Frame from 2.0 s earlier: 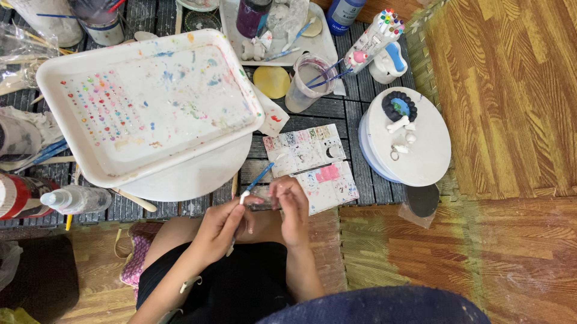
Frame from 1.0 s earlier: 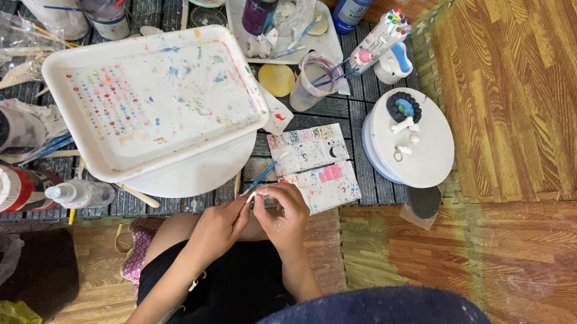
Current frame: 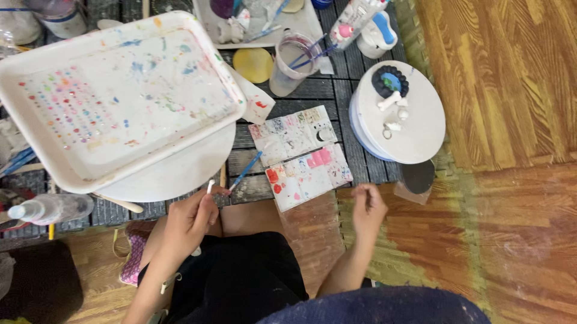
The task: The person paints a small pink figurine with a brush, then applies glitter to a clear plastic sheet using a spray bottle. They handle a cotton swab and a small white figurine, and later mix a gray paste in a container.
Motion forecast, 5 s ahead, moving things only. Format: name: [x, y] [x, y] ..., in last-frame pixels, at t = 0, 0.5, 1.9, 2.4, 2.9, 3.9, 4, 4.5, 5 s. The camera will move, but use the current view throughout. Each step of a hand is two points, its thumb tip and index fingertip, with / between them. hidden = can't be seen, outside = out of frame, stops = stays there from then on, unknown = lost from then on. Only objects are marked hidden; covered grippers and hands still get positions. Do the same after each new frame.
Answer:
white folding paint palette: [300, 157] [300, 157] [297, 162] [297, 161] [294, 162] [312, 168] [317, 170] [326, 183] [321, 153]
blue sculpting tool with white tips: [248, 168] [248, 168] [246, 179] [246, 176] [245, 177] [243, 179] [242, 180] [240, 173] [240, 180]
blue sculpting tool with white tips: [198, 241] [217, 236] [223, 205] [222, 204] [220, 205] [218, 205] [217, 206] [219, 205] hidden
small white clay piece: [210, 186] [235, 188] hidden hidden hidden hidden hidden hidden hidden
left hand: [210, 194]/[224, 193] [237, 199]/[243, 190] [235, 193]/[233, 184] [235, 193]/[233, 184] [234, 194]/[232, 184] [234, 197]/[232, 186] [232, 197]/[232, 186] [231, 193]/[230, 183] [232, 198]/[231, 186]
right hand: [359, 188]/[354, 190] [343, 188]/[337, 186] [326, 139]/[336, 125] [323, 138]/[330, 123] [318, 140]/[327, 127] [344, 148]/[351, 135] [349, 151]/[359, 139] [364, 176]/[377, 171] [356, 176]/[358, 172]

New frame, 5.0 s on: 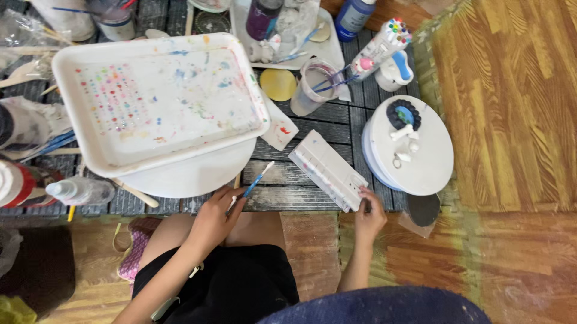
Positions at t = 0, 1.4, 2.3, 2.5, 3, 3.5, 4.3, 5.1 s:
white paint-stained large tray: [161, 103] [161, 103] [164, 129] [165, 127] [164, 132] [162, 125] [163, 129] [157, 131]
blue sculpting tool with white tips: [253, 184] [259, 208] [285, 166] [286, 166] [287, 165] [286, 165] [282, 174] [282, 174]
blue sculpting tool with white tips: hidden [250, 216] [286, 181] [286, 182] [286, 182] [287, 182] hidden hidden
large round white turntable: [181, 144] [181, 144] [175, 113] [176, 110] [184, 119] [183, 122] [175, 121] [162, 125]
left hand: [243, 201]/[243, 189] [238, 189]/[255, 182] [213, 172]/[187, 140] [212, 169]/[197, 136] [176, 176]/[165, 155] [205, 194]/[189, 170] [197, 208]/[194, 188] [189, 213]/[188, 190]
right hand: [361, 196]/[363, 192] [241, 218]/[251, 210] [289, 187]/[290, 179] [288, 186]/[289, 177] [287, 186]/[288, 174] [283, 183]/[287, 171] [203, 129]/[187, 99] [192, 119]/[170, 94]

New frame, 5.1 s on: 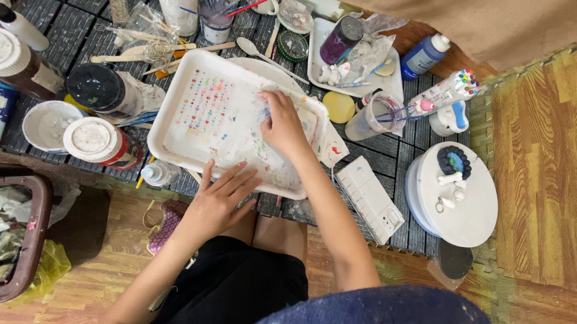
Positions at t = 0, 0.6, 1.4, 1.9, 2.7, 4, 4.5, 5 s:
white paint-stained large tray: [238, 124] [242, 125] [244, 122] [248, 128] [251, 129] [250, 127] [254, 126] [254, 125]
clear sheet of colorful rhinestones: [204, 104] [204, 104] [204, 104] [204, 104] [204, 104] [211, 103] [207, 91] [218, 97]
small clear spray bottle: [162, 173] [159, 173] [144, 165] [151, 174] stops
large round white turntable: [251, 120] [252, 126] [251, 123] [250, 125] [254, 131] stops
left hand: [252, 202]/[257, 181] [172, 173]/[148, 158] [164, 168]/[130, 150] [160, 172]/[115, 159] [224, 166]/[224, 154] [216, 132]/[204, 97] [180, 100]/[169, 71] [190, 91]/[183, 78]
right hand: [271, 120]/[261, 95] [266, 124]/[247, 107] [258, 126]/[238, 113] [254, 128]/[238, 121] [288, 152]/[290, 151] [298, 159]/[291, 152] stops

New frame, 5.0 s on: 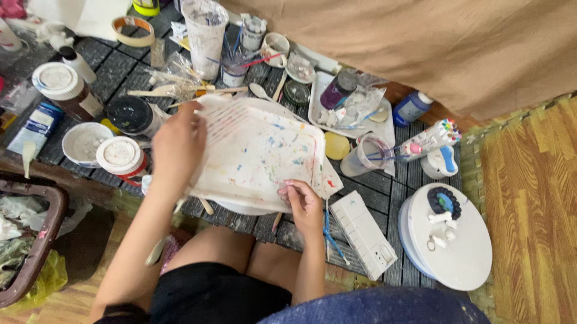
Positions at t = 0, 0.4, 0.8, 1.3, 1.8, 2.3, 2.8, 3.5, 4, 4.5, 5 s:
white paint-stained large tray: [254, 153] [253, 160] [256, 160] [271, 157] [274, 151] stops
clear sheet of colorful rhinestones: [223, 122] [129, 116] [132, 116] [134, 115] [139, 79] stops
small clear spray bottle: [147, 184] [147, 184] [147, 184] [147, 184] [147, 184] [170, 190] [181, 178] [183, 177] [185, 184] [186, 191] [184, 186]
red jar with white lid: [124, 161] [124, 161] [124, 161] [124, 161] [124, 161] [135, 132] [141, 117] [137, 120] stops
left hand: [201, 121]/[196, 109] [78, 122]/[63, 111] [98, 110]/[80, 98] [114, 111]/[90, 93] [137, 189]/[112, 163] [152, 160]/[124, 133] [160, 160]/[136, 134] [160, 172]/[160, 170] [167, 62]/[162, 69] [180, 112]/[174, 104] [190, 204]/[176, 176]
right hand: [290, 189]/[286, 184] [264, 212]/[272, 198] [257, 208]/[264, 199] [261, 201]/[269, 193] [176, 220]/[187, 182] [164, 203]/[165, 174] [171, 191]/[173, 163] [169, 190]/[173, 163] [172, 197]/[174, 171] [176, 203]/[178, 177] [177, 202]/[189, 169]

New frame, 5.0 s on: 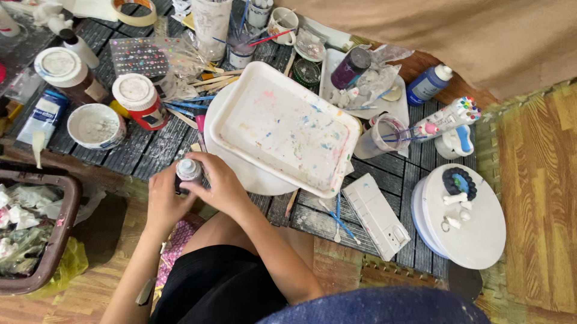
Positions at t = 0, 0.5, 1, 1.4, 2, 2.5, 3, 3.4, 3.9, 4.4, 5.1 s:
white paint-stained large tray: [286, 129] [286, 129] [286, 129] [288, 129] [383, 152] [519, 212] outside outside [555, 245] [548, 233] [548, 233]
small clear spray bottle: [189, 172] [153, 148] stops
left hand: [196, 190]/[180, 162] [178, 173]/[146, 164] [191, 185]/[190, 175] [225, 194]/[224, 181] [252, 209]/[248, 196] [283, 205]/[286, 191] [290, 201]/[288, 184] [298, 185]/[310, 177] [295, 197]/[306, 193] [288, 217]/[307, 203] [204, 195]/[200, 182]
right hand: [182, 188]/[191, 153] [244, 195]/[239, 190] [235, 202]/[232, 201] [338, 178]/[358, 171] [410, 255]/[400, 250] [474, 299]/[488, 291] [488, 322]/outside [471, 287]/[501, 316] [465, 270]/[493, 300] [400, 227]/[427, 230] [286, 200]/[300, 179]

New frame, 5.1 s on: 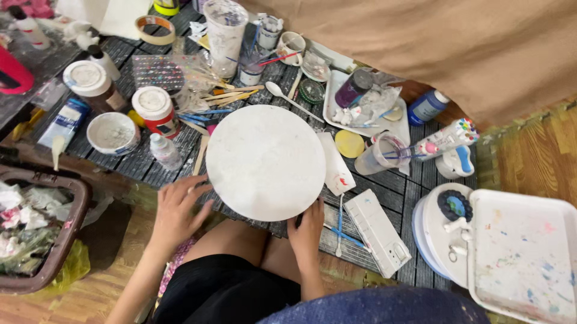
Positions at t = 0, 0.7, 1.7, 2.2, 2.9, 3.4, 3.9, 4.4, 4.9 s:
blue sculpting tool with white tips: [349, 238] [369, 252] [361, 226] [359, 233] stops
small white tub with gray paste: [114, 134] [113, 135] [293, 181] stops
tall paint-smeared plastic cup: [225, 37] [225, 37] [225, 37] [234, 39] [277, 111] [278, 126] [273, 153] [268, 150] [269, 118]
left hand: [210, 202]/[208, 189] [141, 140]/[95, 119] [271, 168]/[258, 132] [223, 39]/[224, 28] [262, 131]/[271, 121] [280, 157]/[269, 136] [278, 185]/[262, 158] [274, 180]/[258, 150] [269, 157]/[246, 104]
right hand: [290, 214]/[304, 194] [328, 213]/[329, 206] [362, 236]/[365, 227] [358, 234]/[359, 228] [352, 232]/[354, 230] [354, 233]/[356, 230] stops

